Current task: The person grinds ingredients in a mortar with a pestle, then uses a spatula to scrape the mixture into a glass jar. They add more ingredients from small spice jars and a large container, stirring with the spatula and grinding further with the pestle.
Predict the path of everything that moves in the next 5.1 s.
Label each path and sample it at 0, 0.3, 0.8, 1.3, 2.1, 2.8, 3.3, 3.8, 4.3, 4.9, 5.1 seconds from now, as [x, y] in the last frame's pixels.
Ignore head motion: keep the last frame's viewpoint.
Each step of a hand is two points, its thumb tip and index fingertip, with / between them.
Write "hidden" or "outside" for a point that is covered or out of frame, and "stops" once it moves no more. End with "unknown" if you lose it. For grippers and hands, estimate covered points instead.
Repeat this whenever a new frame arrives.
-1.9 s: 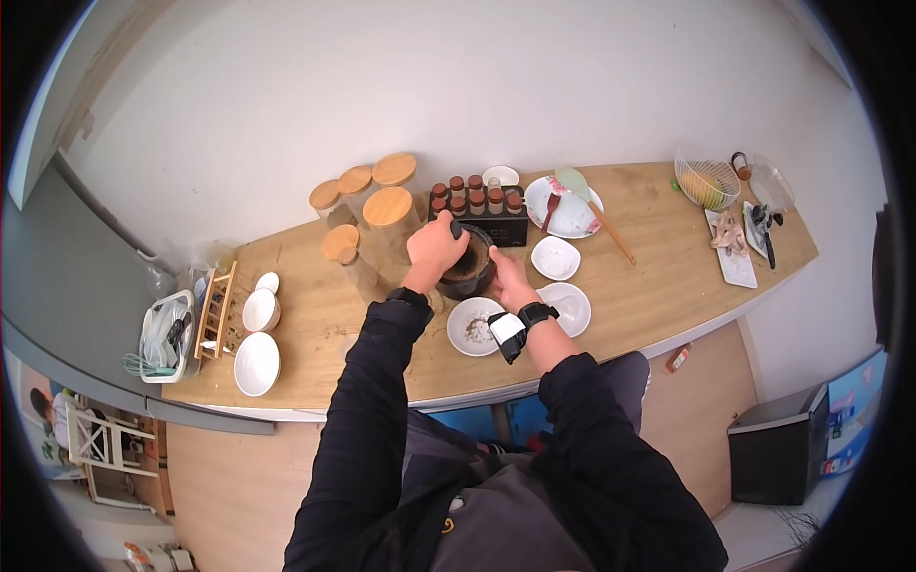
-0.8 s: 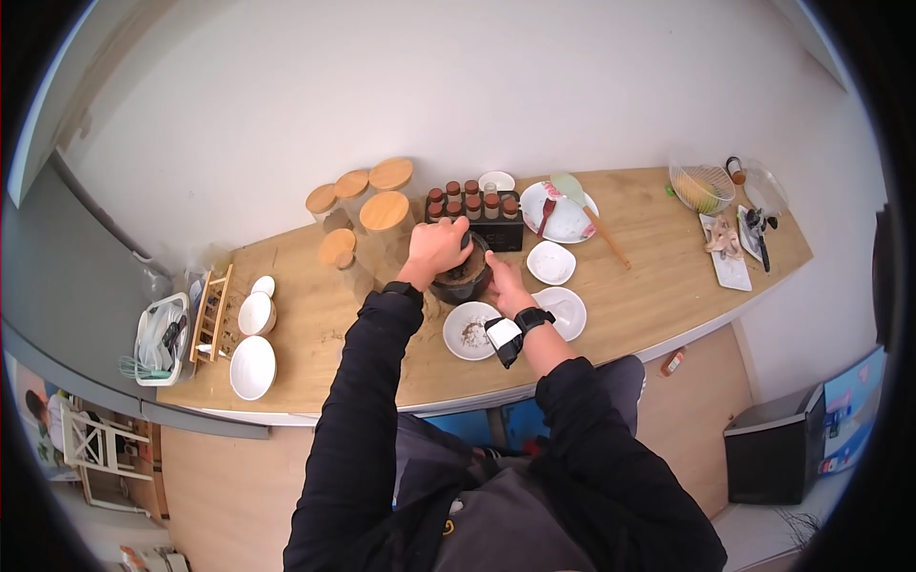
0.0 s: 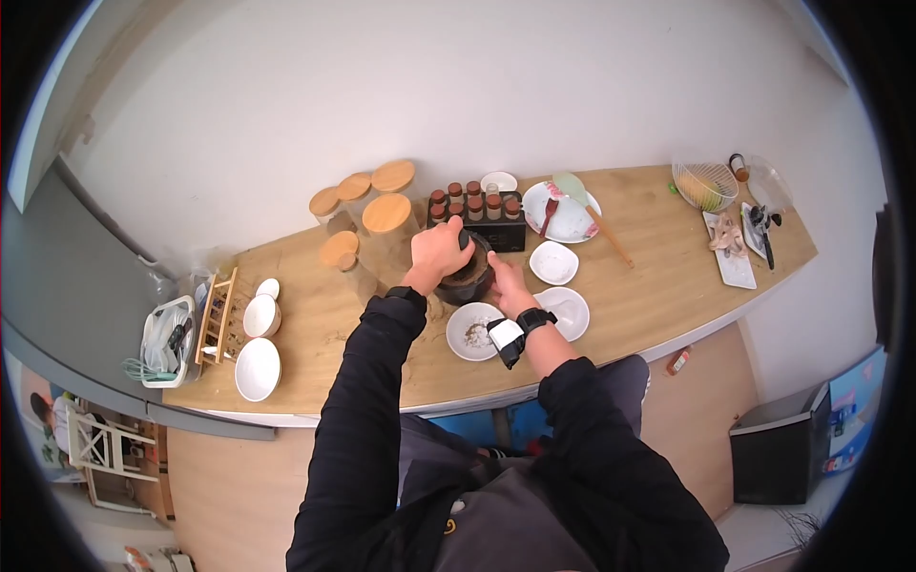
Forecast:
left hand: [470, 241]/[455, 232] [470, 262]/[463, 245] [473, 244]/[460, 233] [469, 230]/[454, 222] [464, 235]/[448, 228] [467, 235]/[454, 226] [465, 236]/[453, 226] [472, 261]/[464, 247] [471, 245]/[458, 234] [472, 250]/[460, 237] [470, 241]/[457, 227]

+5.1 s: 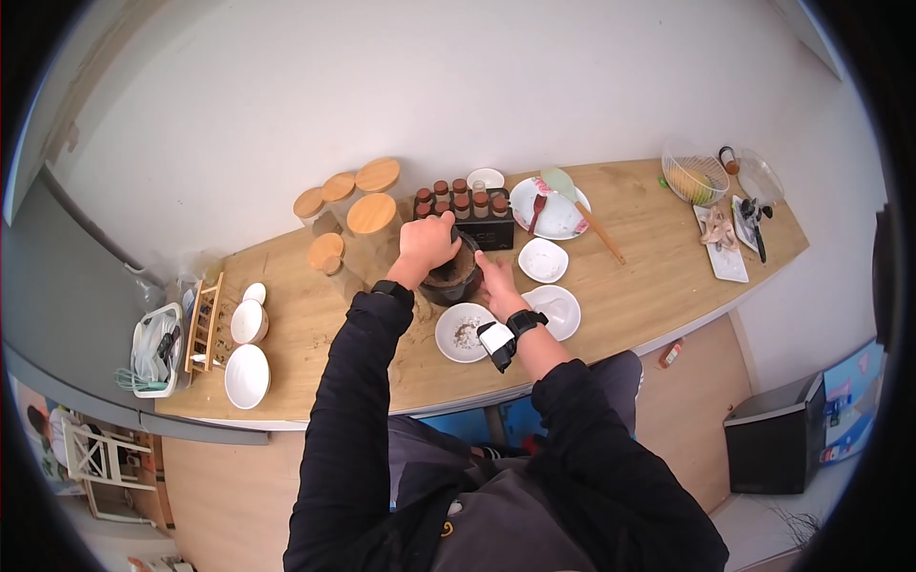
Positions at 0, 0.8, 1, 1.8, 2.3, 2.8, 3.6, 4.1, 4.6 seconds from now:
dark stone pestle: [452, 240] [456, 246] [463, 259] [437, 253] [457, 256] [451, 244] [451, 253] [452, 242] [467, 244]
left hand: [458, 240]/[444, 227] [459, 245]/[447, 231] [465, 261]/[456, 245] [445, 247]/[432, 239] [462, 256]/[451, 242] [458, 241]/[443, 232] [458, 252]/[444, 240] [462, 243]/[446, 229] [468, 248]/[459, 232]

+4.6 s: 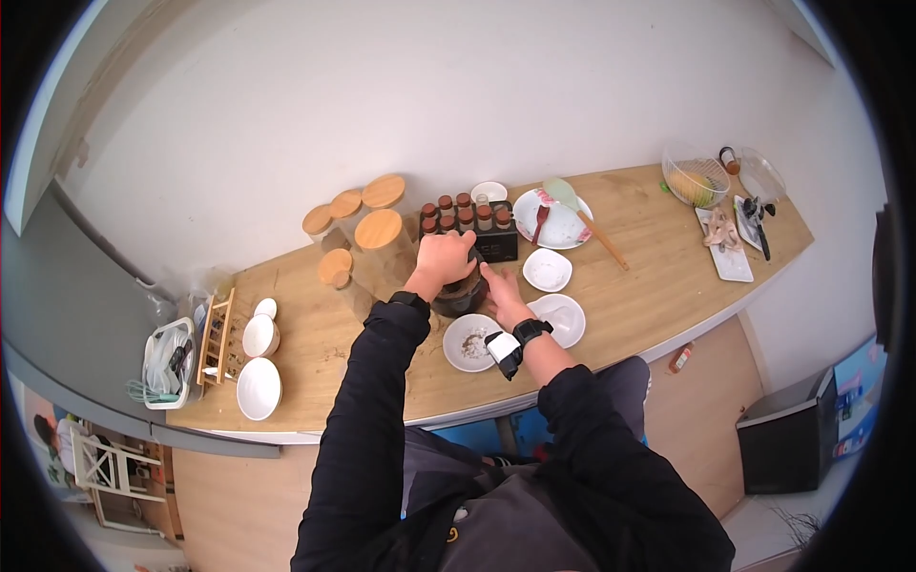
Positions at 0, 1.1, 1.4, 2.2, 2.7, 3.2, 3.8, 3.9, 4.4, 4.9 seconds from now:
dark stone pestle: [471, 256] [452, 262] [454, 257] [450, 260] [451, 260] [449, 264] [451, 261] [455, 259] [447, 254] [457, 258]
left hand: [472, 260]/[463, 244] [458, 261]/[445, 249] [459, 252]/[446, 244] [457, 252]/[442, 245] [458, 255]/[445, 245] [456, 262]/[446, 247] [456, 258]/[444, 246] [459, 260]/[446, 247] [454, 252]/[438, 242] [461, 253]/[446, 243]

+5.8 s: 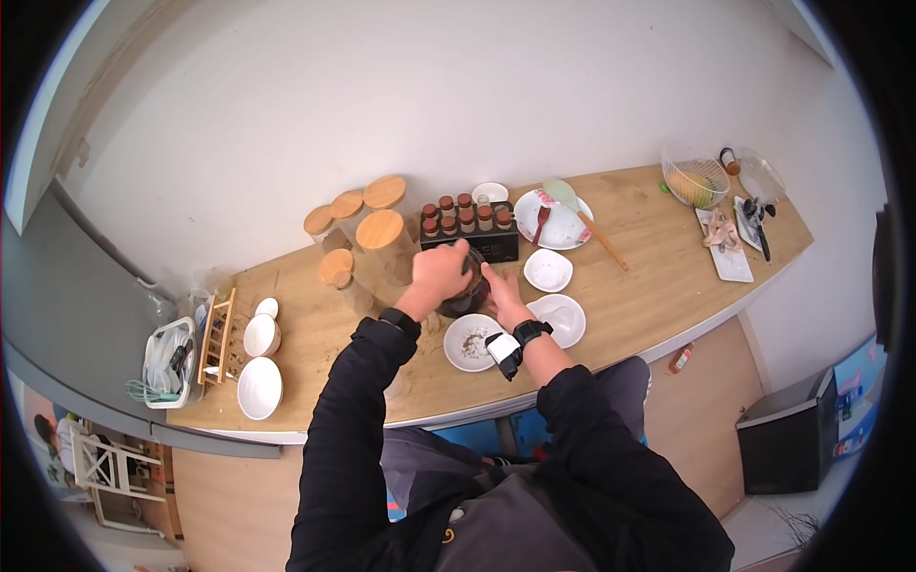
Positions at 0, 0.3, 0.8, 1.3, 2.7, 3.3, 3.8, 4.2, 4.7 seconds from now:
left hand: [469, 266]/[456, 254] [475, 257]/[464, 243] [475, 255]/[462, 244] [464, 255]/[450, 245] [459, 250]/[445, 244] [456, 248]/[441, 241] [461, 252]/[446, 245] stops

